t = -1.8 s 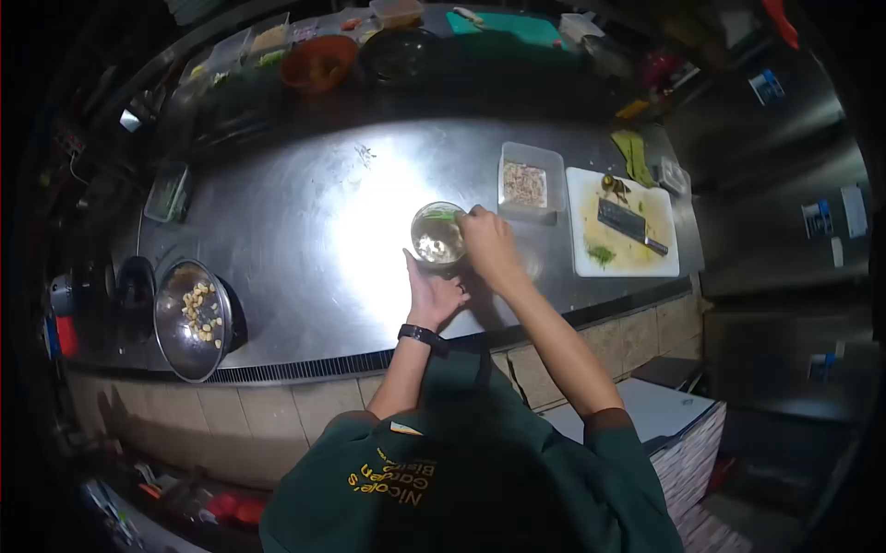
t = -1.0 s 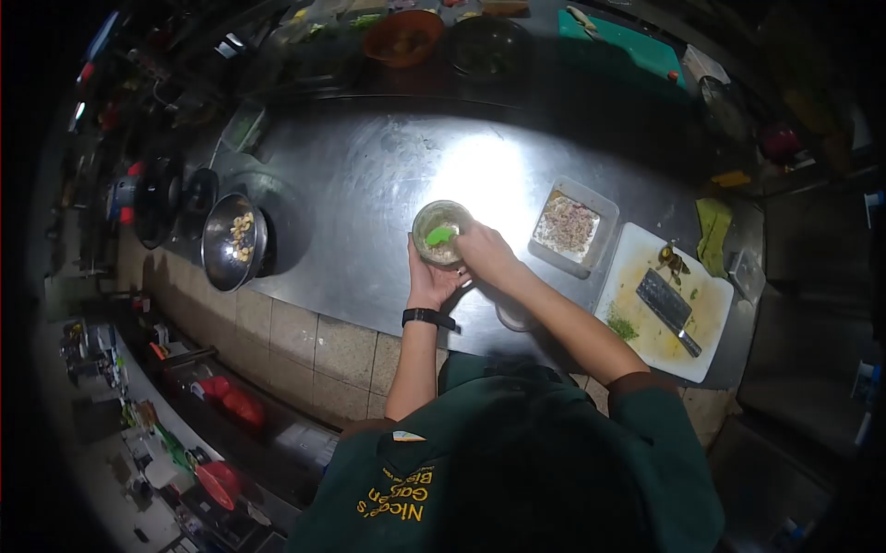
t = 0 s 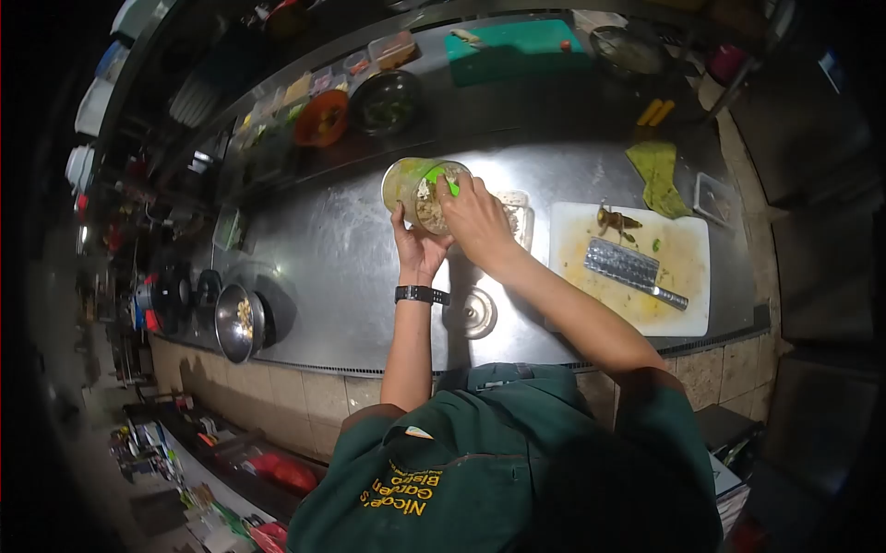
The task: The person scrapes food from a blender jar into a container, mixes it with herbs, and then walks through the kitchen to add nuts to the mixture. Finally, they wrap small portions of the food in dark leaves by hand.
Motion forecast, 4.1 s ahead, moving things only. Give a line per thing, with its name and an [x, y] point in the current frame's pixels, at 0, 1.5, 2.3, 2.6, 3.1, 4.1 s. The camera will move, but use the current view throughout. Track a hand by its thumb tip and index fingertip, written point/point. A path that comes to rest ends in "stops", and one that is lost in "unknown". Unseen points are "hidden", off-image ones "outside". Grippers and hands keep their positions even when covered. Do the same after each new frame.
clear blender jar: [425, 195] [484, 204] [460, 207] [447, 195] [452, 199] [468, 202]
green spatula: [442, 178] hidden [500, 241] [489, 225] [467, 205] [495, 230]
left hand: [395, 206]/[431, 187] [469, 214]/[469, 191] [440, 216]/[447, 199] [430, 202]/[439, 190] [421, 200]/[450, 192] [451, 205]/[459, 196]
right hand: [455, 209]/[450, 172] [521, 223]/[513, 212] [485, 238]/[475, 229] [517, 238]/[508, 226] [481, 213]/[480, 209] [518, 241]/[512, 235]

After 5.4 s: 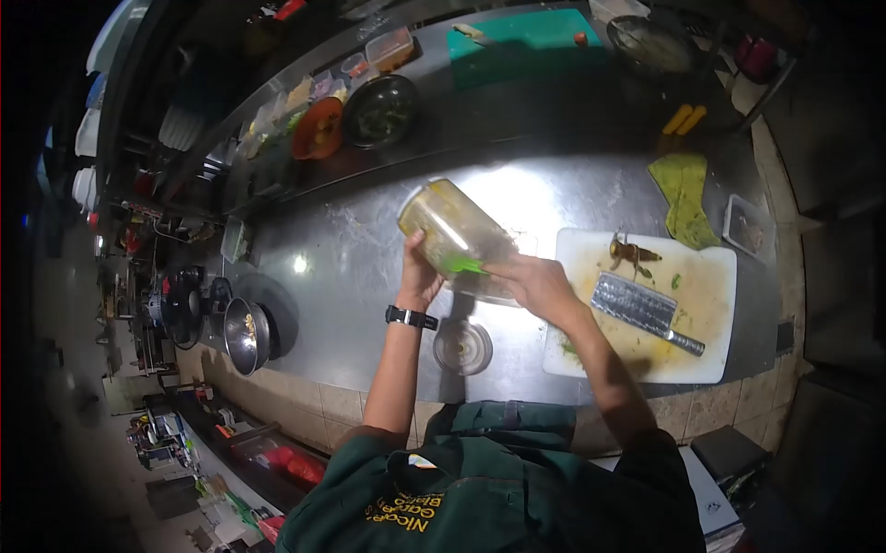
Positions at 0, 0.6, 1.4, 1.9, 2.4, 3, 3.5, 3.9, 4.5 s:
clear blender jar: [453, 231] [459, 224] [410, 248] [420, 244] [442, 239] [443, 227] [444, 218] [442, 213] [446, 206]
green spatula: [468, 265] [476, 249] [507, 272] [466, 268] [445, 255] [448, 232] [445, 229] [443, 225] [441, 220]
left hand: [419, 230]/[442, 216] [436, 228]/[450, 213] [376, 257]/[405, 233] [379, 254]/[419, 229] [400, 242]/[441, 223] unknown
right hand: [505, 279]/[489, 267] [503, 280]/[490, 265] [529, 280]/[521, 281] [503, 291]/[502, 277] [475, 264]/[474, 262] [473, 251]/[473, 250] [467, 251]/[464, 245] [463, 239]/[461, 230] [466, 228]/[465, 221]

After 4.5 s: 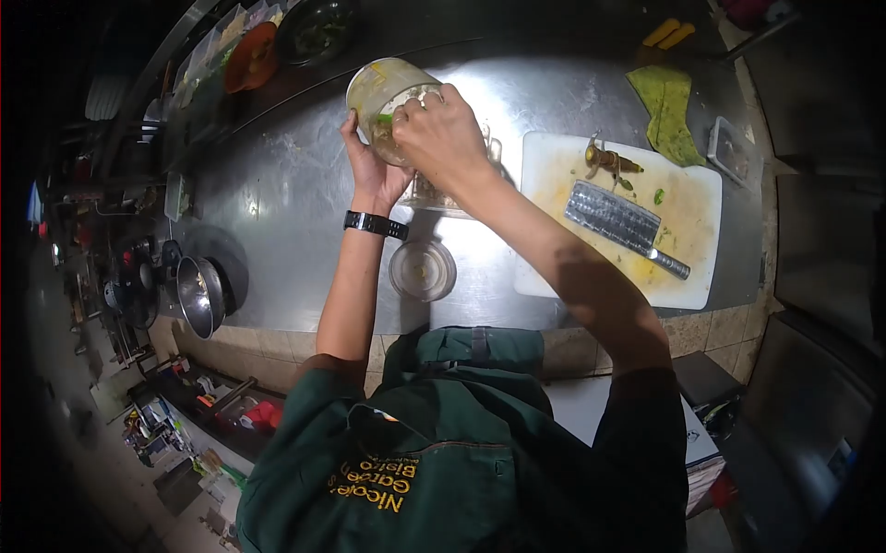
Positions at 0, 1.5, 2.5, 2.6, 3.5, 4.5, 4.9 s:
clear blender jar: [392, 108] [381, 135] [375, 150] [370, 151] [367, 165] [368, 173] [373, 175]
green spatula: [385, 122] [440, 140] [343, 178] [330, 150] [325, 152] [329, 152] [313, 181]
left hand: [346, 112]/[401, 96] [349, 133]/[380, 120] [317, 162]/[373, 130] [315, 165]/[371, 132] [313, 193]/[355, 149] [314, 190]/[361, 150] [314, 193]/[364, 157]
right hand: [417, 129]/[415, 122] [492, 161]/[466, 137] [380, 208]/[376, 194] [367, 189]/[360, 161] [351, 203]/[351, 178] [356, 206]/[347, 172] [359, 223]/[346, 186]

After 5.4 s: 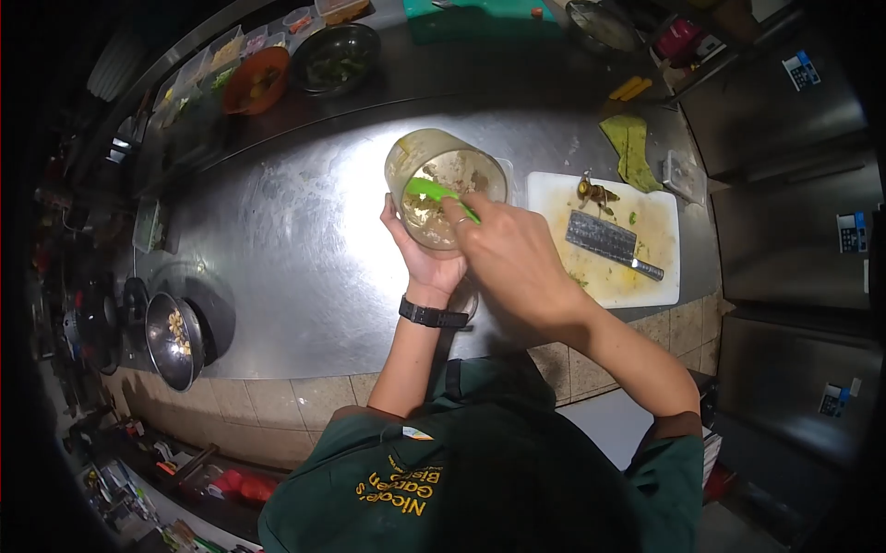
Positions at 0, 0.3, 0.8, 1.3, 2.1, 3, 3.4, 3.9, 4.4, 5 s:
clear blender jar: [444, 188] [441, 180] [450, 171] [458, 160] [459, 149] [368, 234] [367, 242] stops
green spatula: [440, 194] [455, 197] [459, 180] [476, 188] [504, 201] [490, 199] [545, 201] [600, 282] [675, 192] [611, 169]
square plastic container of minced food: [503, 177] [503, 177] [503, 177] [503, 177] [503, 177] [503, 177] [503, 177] [495, 195] [537, 224] [533, 361]
left hand: [379, 204]/[437, 173] [377, 186]/[435, 164] [395, 168]/[450, 158] [421, 154]/[460, 151] [442, 149]/[450, 143] [332, 241]/[375, 227] [369, 276]/[401, 267] [455, 222]/[410, 208] [449, 280]/[430, 260] [501, 408]/[480, 402]
right hand: [479, 239]/[459, 199] [493, 236]/[480, 206] [483, 198]/[488, 201] [499, 197]/[494, 190] [532, 221]/[526, 209] [514, 199]/[514, 197] [568, 208]/[567, 208] [612, 299]/[611, 298] [680, 213]/[676, 212] [608, 196]/[607, 187]

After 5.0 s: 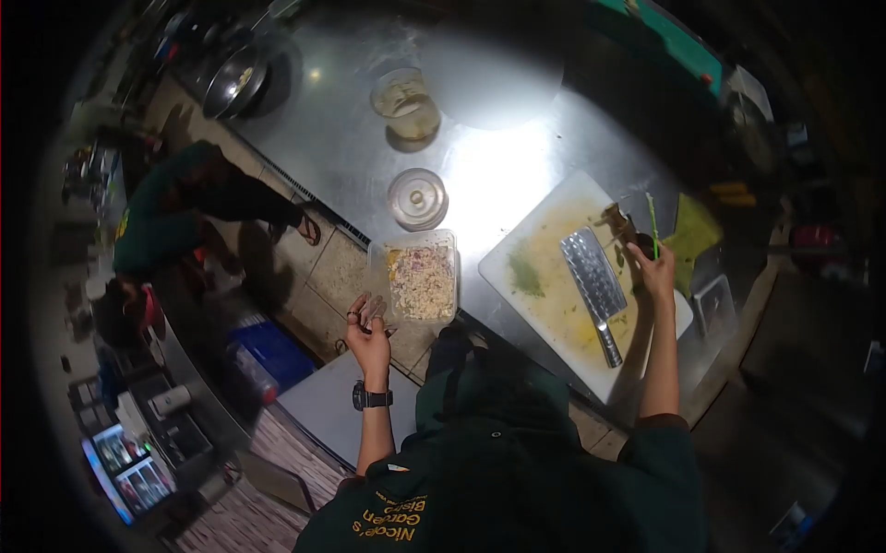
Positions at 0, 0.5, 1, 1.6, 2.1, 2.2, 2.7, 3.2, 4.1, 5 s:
green spatula: [653, 228] [507, 49] [438, 42] [589, 169] [567, 174] [555, 180] [559, 286] [515, 283] [513, 347] [523, 323]
square plastic container of minced food: [415, 276] [443, 268] [449, 271] [427, 328] [458, 340] [468, 341] [487, 353] [493, 351] [492, 348] [477, 340]
brown blender blade shaft: [623, 228] [465, 85] [415, 89] [405, 94] stops
white cutting board: [584, 283] [584, 283] [584, 283] [585, 290] [575, 297] [570, 300] [561, 312] stops
left hand: [376, 315]/[366, 293] [403, 299]/[393, 293] [402, 278]/[398, 268] [400, 351]/[395, 342] [434, 360]/[426, 355] [442, 360]/[435, 354] [457, 375]/[456, 365] [466, 371]/[462, 360] [463, 366]/[457, 355] [445, 357]/[440, 347]
right hand: [630, 246]/[639, 242] [482, 86]/[495, 84] [421, 73]/[447, 73] [598, 193]/[595, 181] [578, 200]/[577, 180] [568, 207]/[567, 184] [548, 296]/[550, 257] [533, 295]/[527, 283] [540, 360]/[531, 347] [520, 343]/[527, 334]

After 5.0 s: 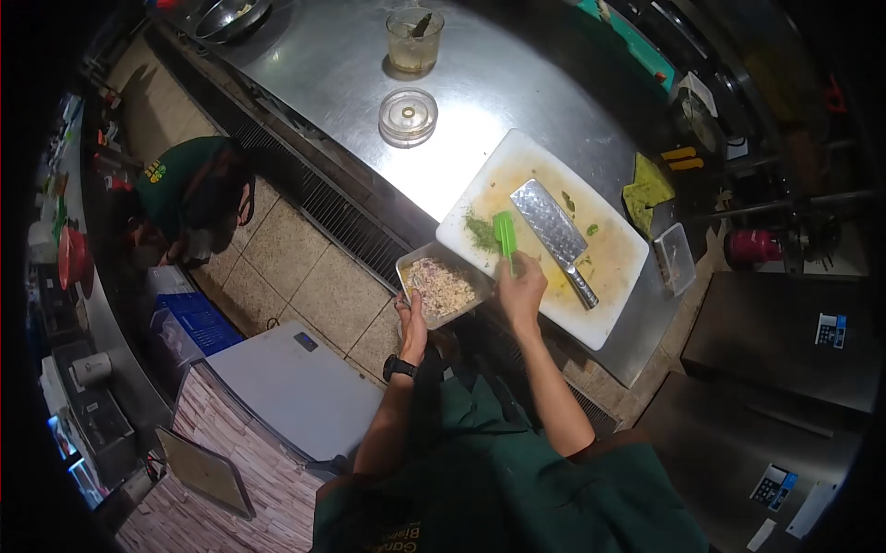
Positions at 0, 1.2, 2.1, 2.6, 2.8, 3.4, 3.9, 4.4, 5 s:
green spatula: [507, 239] [468, 244] [455, 249] [451, 246] [487, 223] [501, 259] [513, 264] [507, 251] [481, 264]
square plastic container of minced food: [442, 285] [436, 269] [432, 268] [430, 268] [431, 269] [433, 270] [434, 271] stops
left hand: [414, 292]/[402, 289] [409, 267]/[403, 267] [406, 268]/[397, 268] [404, 267]/[394, 267] [401, 270]/[392, 268] [403, 272]/[393, 270] [405, 274]/[396, 274] [410, 270]/[400, 271] [413, 271]/[404, 271]
right hand: [505, 259]/[510, 253] [481, 266]/[486, 256] [475, 269]/[475, 256] [474, 265]/[472, 256] [498, 242]/[498, 233] [507, 278]/[511, 269] [514, 282]/[520, 275] [512, 268]/[518, 257] [492, 281]/[495, 268]

